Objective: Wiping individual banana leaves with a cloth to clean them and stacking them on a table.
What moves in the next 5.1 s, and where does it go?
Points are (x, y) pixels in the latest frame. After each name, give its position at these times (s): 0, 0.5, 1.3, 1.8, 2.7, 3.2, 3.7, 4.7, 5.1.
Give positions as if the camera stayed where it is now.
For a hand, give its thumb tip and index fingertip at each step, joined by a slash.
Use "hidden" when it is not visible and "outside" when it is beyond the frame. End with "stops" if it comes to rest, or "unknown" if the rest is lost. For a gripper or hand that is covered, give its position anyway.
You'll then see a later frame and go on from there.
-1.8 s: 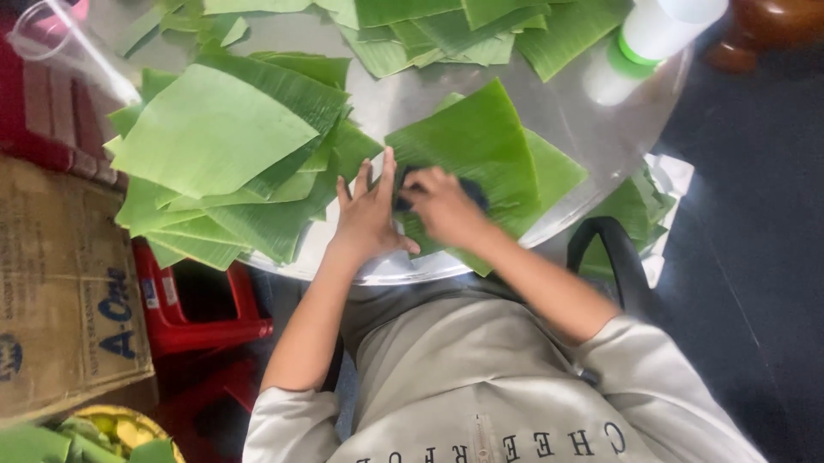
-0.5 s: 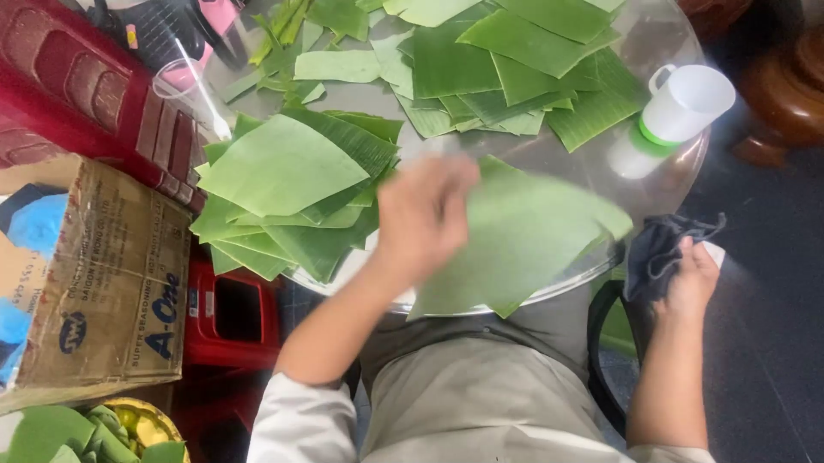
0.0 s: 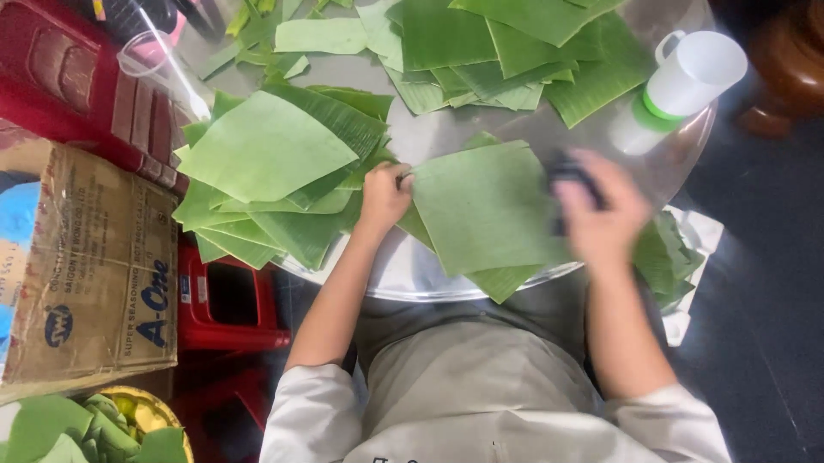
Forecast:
dark blue cloth: (574, 190) (432, 192) (465, 233) (416, 179) (460, 168) (452, 175) (446, 180) (448, 233) (534, 188)
square banana leaf piece: (487, 208) (503, 205) (496, 207) (496, 206) (493, 205) (490, 208) (490, 210) (486, 208) (476, 210)
left hand: (408, 178)/(404, 171) (395, 194)/(397, 175) (396, 196)/(407, 178) (411, 207)/(398, 175) (421, 213)/(404, 177) (383, 191)/(402, 179) (378, 190)/(400, 180) (417, 223)/(400, 176) (419, 229)/(401, 181)
right hand: (557, 185)/(568, 167) (427, 212)/(407, 177) (457, 250)/(437, 231) (409, 197)/(405, 164) (455, 177)/(447, 156) (453, 179)/(441, 161) (443, 182)/(434, 161) (449, 232)/(436, 216) (524, 196)/(520, 173)

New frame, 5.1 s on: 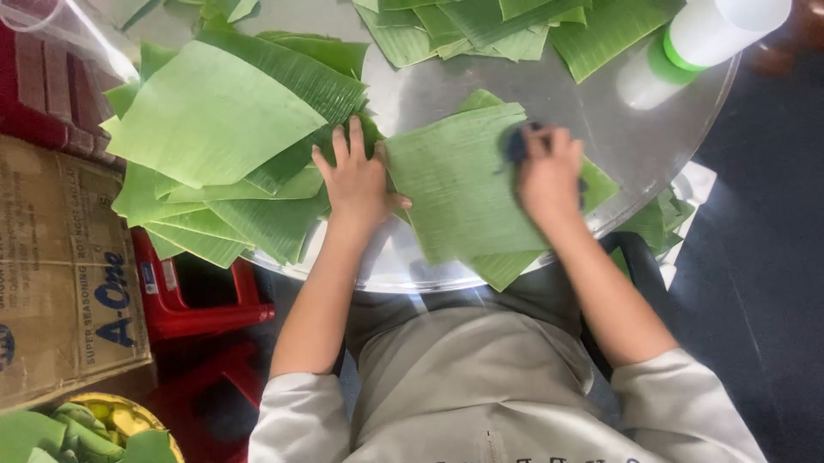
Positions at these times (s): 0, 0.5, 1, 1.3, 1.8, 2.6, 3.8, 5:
dark blue cloth: (534, 154) (479, 176) (460, 207) (478, 197) (555, 176) (434, 175) (613, 173) (622, 181)
square banana leaf piece: (469, 183) (473, 175) (473, 177) (473, 179) (460, 180) (478, 186) (272, 79) (275, 92)
left hand: (405, 207)/(381, 150) (414, 232)/(400, 177) (421, 252)/(400, 174) (422, 253)/(400, 175) (422, 253)/(398, 176) (419, 256)/(396, 179) (153, 43)/(118, 36) (429, 1)/(432, 8)
right hand: (522, 163)/(518, 136) (478, 194)/(469, 158) (466, 225)/(455, 187) (476, 222)/(464, 190) (545, 195)/(541, 159) (433, 180)/(408, 153) (628, 167)/(627, 131) (634, 171)/(643, 143)

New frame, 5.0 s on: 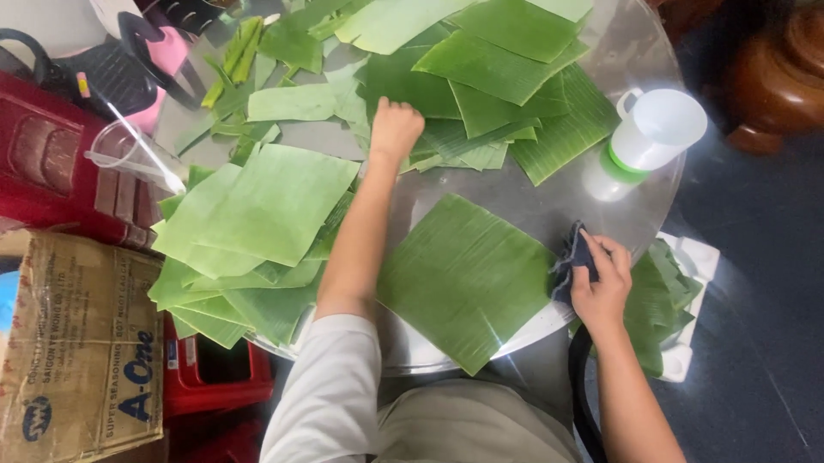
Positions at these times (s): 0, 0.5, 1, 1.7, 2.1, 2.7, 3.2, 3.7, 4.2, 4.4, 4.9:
dark blue cloth: (573, 264) (583, 260) (390, 280) (418, 254) (495, 207) (457, 368) (496, 260) (501, 241) (623, 255) stops
square banana leaf piece: (412, 85) (437, 250) (448, 279) (441, 278) (435, 276) (443, 275) (452, 276) (446, 278) (444, 287) (447, 284) (461, 287)
left hand: (406, 123)/(410, 127) (460, 310)/(466, 299) (375, 313)/(363, 301) (348, 312)/(360, 295) (338, 321)/(343, 288) (356, 309)/(361, 293) (395, 307)/(386, 291) (392, 311)/(376, 282) (382, 305)/(365, 274) (365, 274)/(368, 258) (339, 240)/(359, 239)
right hand: (583, 255)/(584, 232) (591, 249)/(595, 228) (395, 290)/(366, 286) (425, 263)/(401, 250) (485, 219)/(465, 199) (453, 353)/(422, 360) (494, 265)/(488, 241) (502, 246)/(496, 222) (633, 250)/(637, 227) (635, 253)/(633, 235) (641, 259)/(638, 236)

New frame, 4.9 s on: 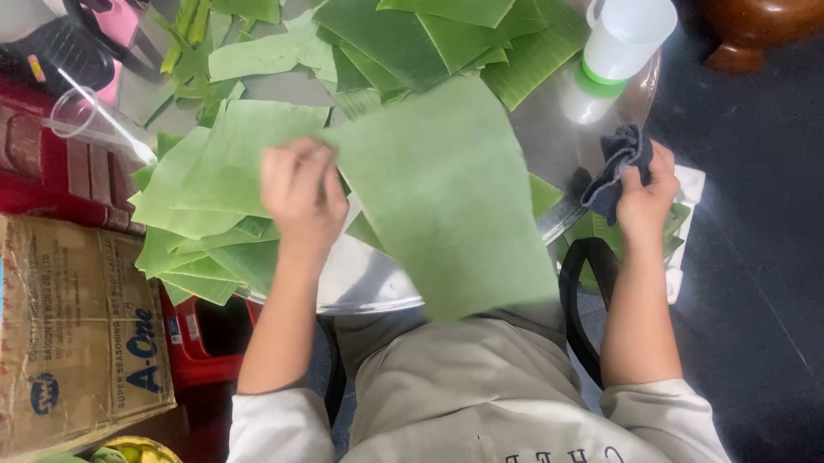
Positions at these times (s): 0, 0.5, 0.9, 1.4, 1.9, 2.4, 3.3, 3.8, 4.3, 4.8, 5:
dark blue cloth: (617, 170) (569, 173) (404, 178) (400, 182) (399, 182) (391, 172) (420, 218) (382, 168) (434, 241) (390, 170) (381, 163)
square banana leaf piece: (444, 199) (455, 223) (452, 218) (453, 215) (452, 219) (455, 215) (448, 194) (450, 195) (447, 196) (448, 197) (455, 199)
left hand: (316, 170)/(336, 166) (365, 210)/(367, 208) (355, 198)/(359, 181) (355, 198)/(365, 187) (358, 201)/(368, 188) (358, 204)/(368, 189) (368, 180)/(363, 172) (360, 180)/(360, 175) (375, 186)/(362, 169) (394, 212)/(368, 176) (389, 212)/(367, 181)
right hand: (630, 170)/(625, 147) (577, 172)/(571, 145) (410, 198)/(380, 174) (397, 200)/(373, 189) (409, 176)/(374, 153) (383, 207)/(371, 190) (412, 241)/(399, 230) (369, 180)/(362, 165) (418, 263)/(408, 246) (379, 165)/(373, 151) (370, 170)/(365, 159)

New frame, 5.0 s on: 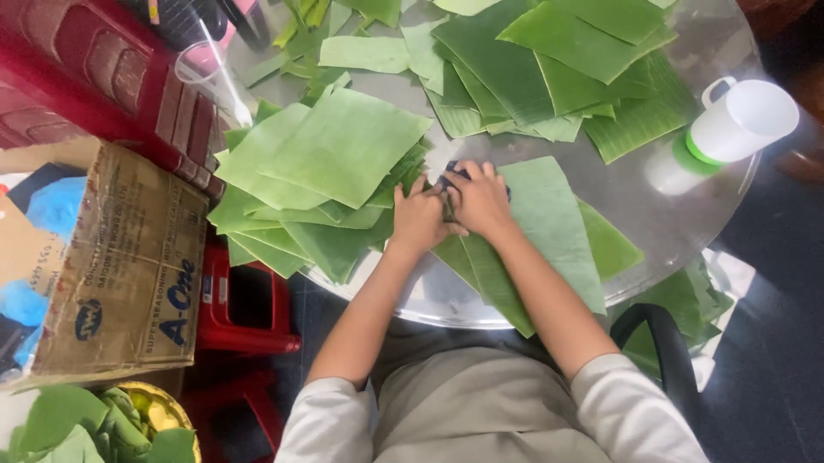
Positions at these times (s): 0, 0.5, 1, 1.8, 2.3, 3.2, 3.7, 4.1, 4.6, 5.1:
dark blue cloth: (466, 184) (544, 165) (575, 170) (471, 185) (471, 201) (504, 229) (488, 225) (576, 220) (524, 233) (493, 225)
left hand: (461, 232)/(446, 197) (467, 232)/(446, 188) (463, 233)/(443, 191) (459, 234)/(439, 194) (456, 233)/(436, 195) (456, 239)/(440, 199) (479, 269)/(460, 238) stops
right hand: (454, 188)/(450, 177) (528, 168)/(521, 160) (546, 169)/(543, 161) (460, 189)/(453, 181) (452, 202)/(447, 190) (490, 236)/(483, 226) (482, 225)/(477, 211) (559, 218)/(556, 207) (516, 245)/(501, 230) (484, 256)/(475, 222)

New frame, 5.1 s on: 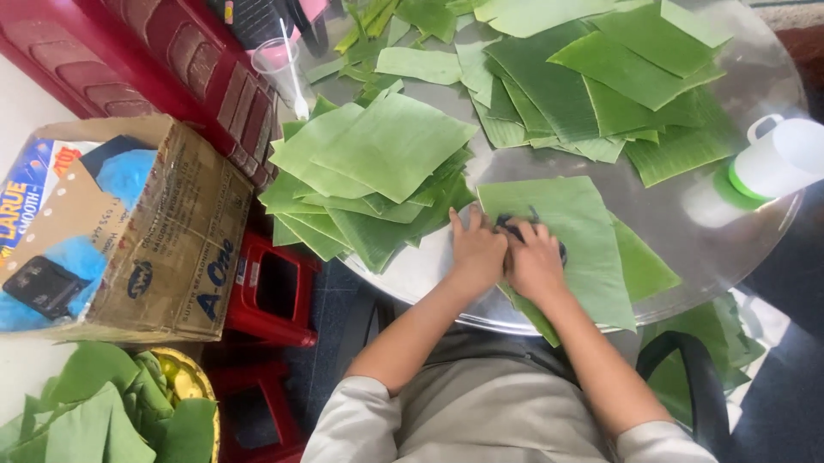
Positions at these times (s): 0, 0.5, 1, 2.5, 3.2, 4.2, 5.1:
dark blue cloth: (525, 238) (572, 240) (608, 226) (550, 290) (569, 273) (548, 270) (551, 263)
square banana leaf piece: (559, 253) (543, 243) (545, 241) (553, 246) (551, 248) stops
left hand: (508, 280)/(493, 244) (502, 281)/(489, 242) (500, 279)/(489, 247) (498, 279)/(490, 249) (506, 298)/(497, 248) stops
right hand: (513, 267)/(507, 233) (568, 244)/(564, 229) (582, 226)/(579, 217) (543, 311)/(531, 301) (544, 294)/(535, 274) (536, 291)/(518, 282) (549, 246)/(526, 225)

